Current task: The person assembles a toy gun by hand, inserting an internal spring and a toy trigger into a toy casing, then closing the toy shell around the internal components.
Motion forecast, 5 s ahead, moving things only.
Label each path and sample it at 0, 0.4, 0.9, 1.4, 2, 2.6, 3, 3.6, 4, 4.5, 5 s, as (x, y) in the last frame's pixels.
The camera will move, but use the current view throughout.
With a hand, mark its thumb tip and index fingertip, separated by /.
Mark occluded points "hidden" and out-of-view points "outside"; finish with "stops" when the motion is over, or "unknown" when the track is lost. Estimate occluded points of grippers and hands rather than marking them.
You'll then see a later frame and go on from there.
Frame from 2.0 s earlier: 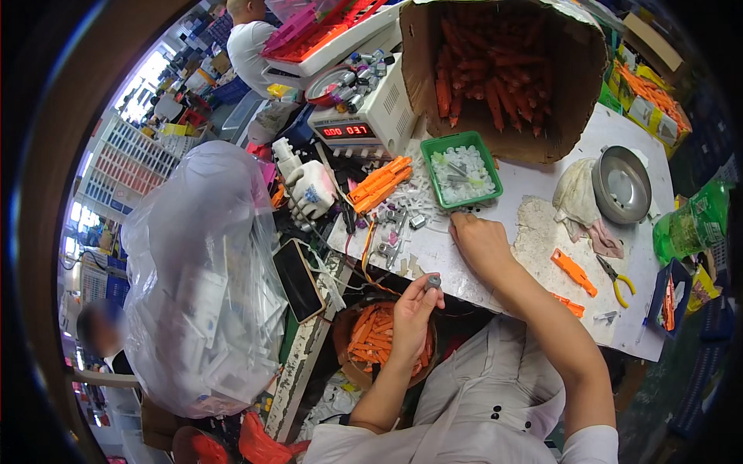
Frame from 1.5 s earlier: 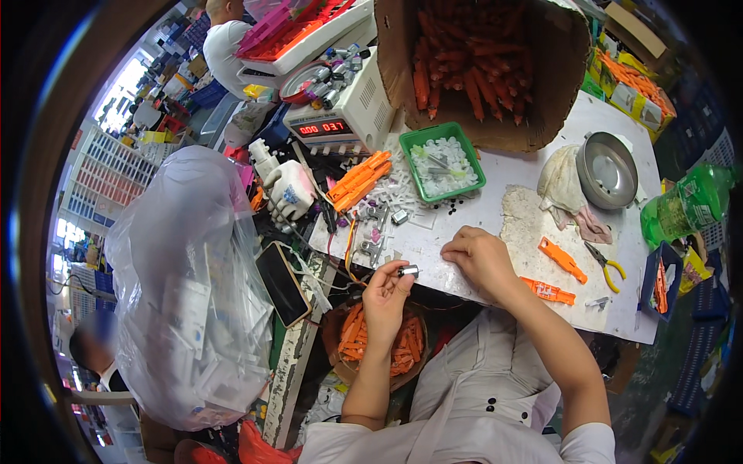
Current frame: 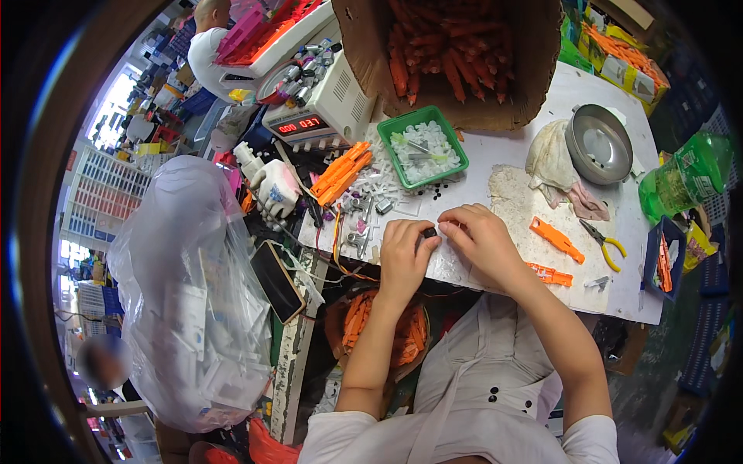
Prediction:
small silver motor: (428, 233) (424, 243) hidden hidden (517, 310) (535, 326) (539, 336) (537, 336) (534, 324) (528, 314) (524, 309)
left hand: (436, 241)/(427, 228) (436, 245)/(428, 234) (433, 249)/(429, 239) (433, 240)/(430, 229) (500, 308)/(511, 290) (515, 315)/(532, 313) (532, 348)/(528, 325) (534, 350)/(532, 327) (526, 341)/(530, 317) (517, 320)/(521, 302) (516, 321)/(521, 302)
right hand: (441, 230)/(443, 223) (432, 239)/(449, 238) (436, 242)/(447, 242) (435, 234)/(449, 232) (519, 329)/(534, 323) (533, 343)/(547, 339) (543, 343)/(552, 334) (543, 338)/(544, 330) (540, 327)/(541, 324) (538, 319)/(545, 313) (536, 323)/(545, 312)

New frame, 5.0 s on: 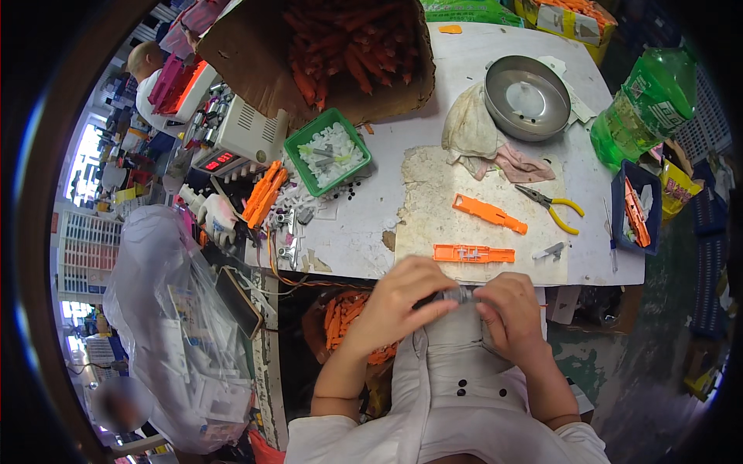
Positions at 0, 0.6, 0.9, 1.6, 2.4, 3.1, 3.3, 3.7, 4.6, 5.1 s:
small silver motor: (455, 296) (448, 255) (449, 255) (444, 256) hidden hidden hidden hidden (447, 255) (447, 255)
orange casing cover half: (490, 213) (490, 213) (490, 213) (490, 213) (490, 213) (490, 213) (490, 213) (490, 213) (469, 254) (469, 255)
small grey plastic trigger: (549, 252) (549, 252) (549, 252) (549, 252) (506, 263) (498, 261) (497, 260) (495, 258) hidden hidden
left hand: (449, 310)/(451, 289) (440, 264)/(441, 248) (440, 264)/(443, 246) (440, 265)/(437, 250) unknown
right hand: (474, 309)/(478, 297) (490, 296)/(497, 279) (478, 276)/(487, 252) (565, 256)/(562, 241) (520, 271)/(522, 257) (505, 277)/(507, 258) (504, 278)/(507, 259) (504, 277)/(507, 260) (488, 266)/(485, 239) (483, 272)/(480, 247)

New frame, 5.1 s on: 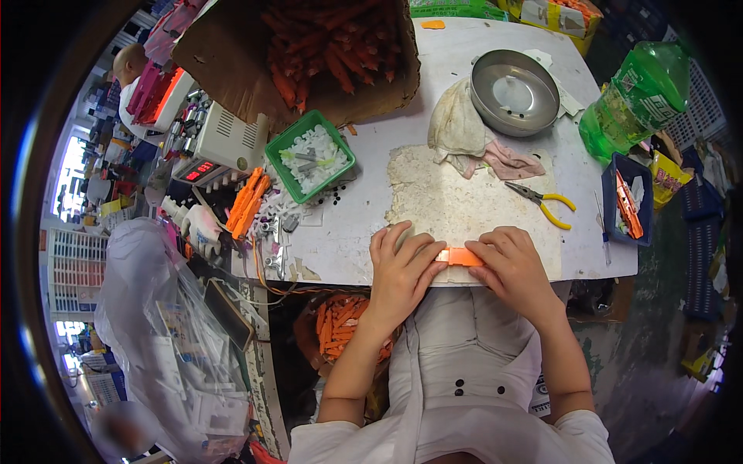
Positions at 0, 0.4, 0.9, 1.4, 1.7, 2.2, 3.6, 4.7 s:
left hand: (440, 267)/(439, 245) (440, 267)/(442, 246) (439, 267)/(441, 248) (436, 265)/(437, 246) (412, 246)/(412, 235) (413, 246)/(413, 234) (440, 262)/(439, 247) (441, 268)/(442, 252)

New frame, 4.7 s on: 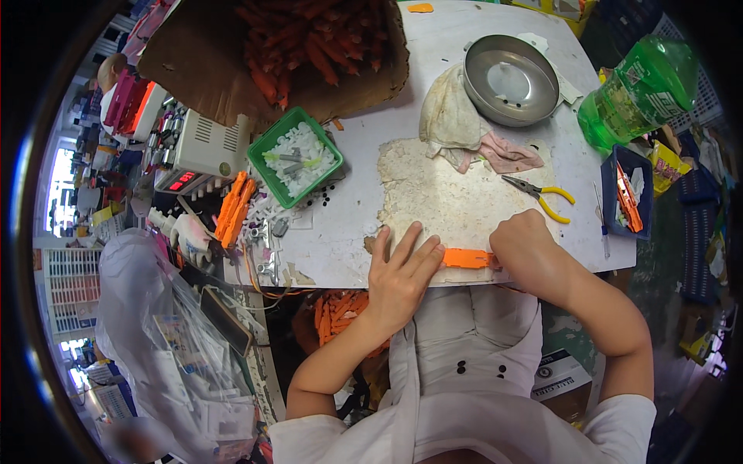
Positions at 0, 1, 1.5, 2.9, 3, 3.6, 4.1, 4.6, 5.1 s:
orange casing half with mechanism: (467, 262) (471, 255) (499, 308) (516, 326) (515, 330) (520, 337) (470, 289) (453, 288) (372, 286)
orange casing cover half: (467, 258) (472, 251) (500, 306) (516, 326) (515, 330) (520, 337) (470, 289) (453, 288) (372, 286)
left hand: (436, 265)/(437, 250) (440, 258)/(440, 243) (469, 315)/(469, 300) (511, 332)/(517, 318) (511, 330)/(518, 322) (515, 343)/(519, 341) (455, 289)/(482, 277) (446, 315)/(470, 269) (402, 305)/(382, 265)
right hand: (496, 261)/(507, 259) (490, 266)/(504, 249) (544, 309)/(522, 291) (543, 298)/(520, 306) (537, 305)/(514, 300) (522, 359)/(524, 283) (498, 329)/(506, 297) (534, 306)/(534, 298) (546, 264)/(540, 266)

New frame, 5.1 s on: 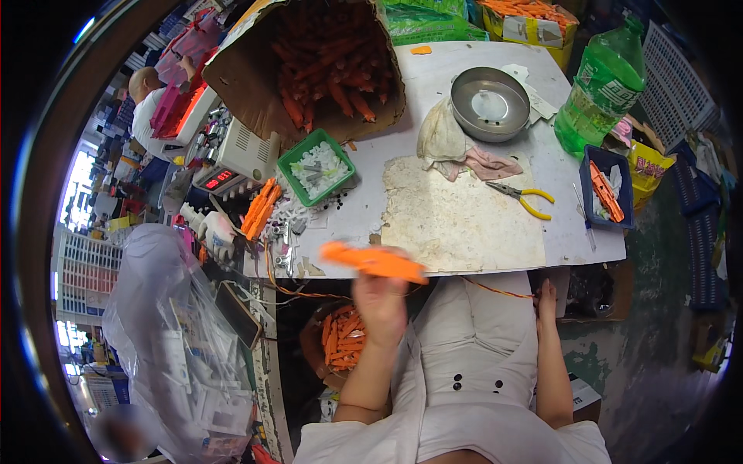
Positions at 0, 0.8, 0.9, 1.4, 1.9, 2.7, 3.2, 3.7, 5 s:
orange casing half with mechanism: (374, 262) (423, 253) (427, 251) (465, 258) (443, 251) (454, 220) (445, 231) (403, 252) hidden
orange casing cover half: (374, 262) (423, 253) (427, 251) (465, 258) (443, 251) (454, 220) (445, 231) (403, 252) hidden
yellow test plug with wire: hidden hidden hidden (597, 301) (479, 293) (487, 263) (489, 278) (517, 300) (545, 312)
left hand: (398, 277)/(383, 247) (416, 273)/(432, 248) (420, 274)/(436, 249) (474, 284)/(473, 251) (464, 264)/(445, 242) (464, 237)/(446, 206) (446, 245)/(444, 215) (400, 264)/(407, 242) (368, 116)/(374, 106)
right hand: (545, 278)/(540, 281) (525, 273)/(519, 271) (526, 274)/(520, 272) (605, 291)/(599, 280) (452, 293)/(469, 276) (463, 257)/(477, 251) (451, 288)/(474, 261) (492, 297)/(496, 293) (563, 290)/(546, 298)

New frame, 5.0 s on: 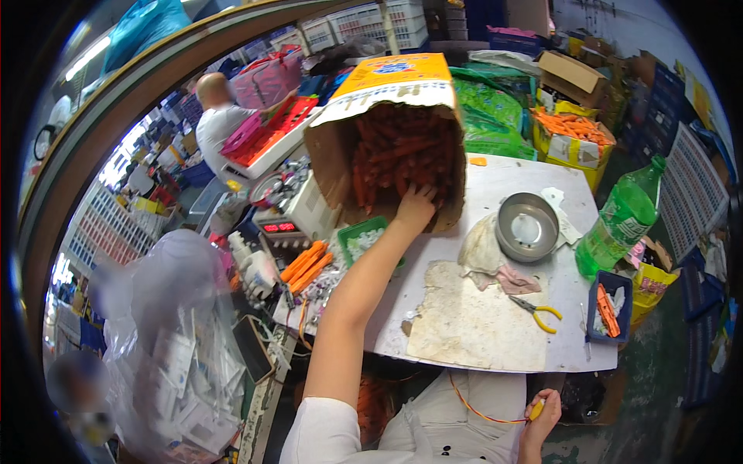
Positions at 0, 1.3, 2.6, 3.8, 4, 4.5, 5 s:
yellow test plug with wire: (536, 409) (495, 383) (531, 397) hidden hidden hidden hidden
assembled orange toy casing: hidden (480, 348) (471, 346) (484, 376) (478, 379) (475, 390) (475, 382)
small blue-handled screwdriver: hidden hidden hidden (535, 368) (514, 374) (519, 382) (507, 393)
left hand: (425, 213)/(432, 205) (495, 362)/(483, 336) (480, 359)/(474, 330) (486, 388)/(491, 365) (481, 390)/(488, 367) (475, 402)/(489, 382) (476, 395)/(486, 372)
right hand: (555, 392)/(540, 398) (476, 377)/(492, 374) (511, 388)/(522, 382) (540, 382)/(541, 371) (522, 386)/(523, 379) (525, 393)/(513, 392) (516, 402)/(509, 395)

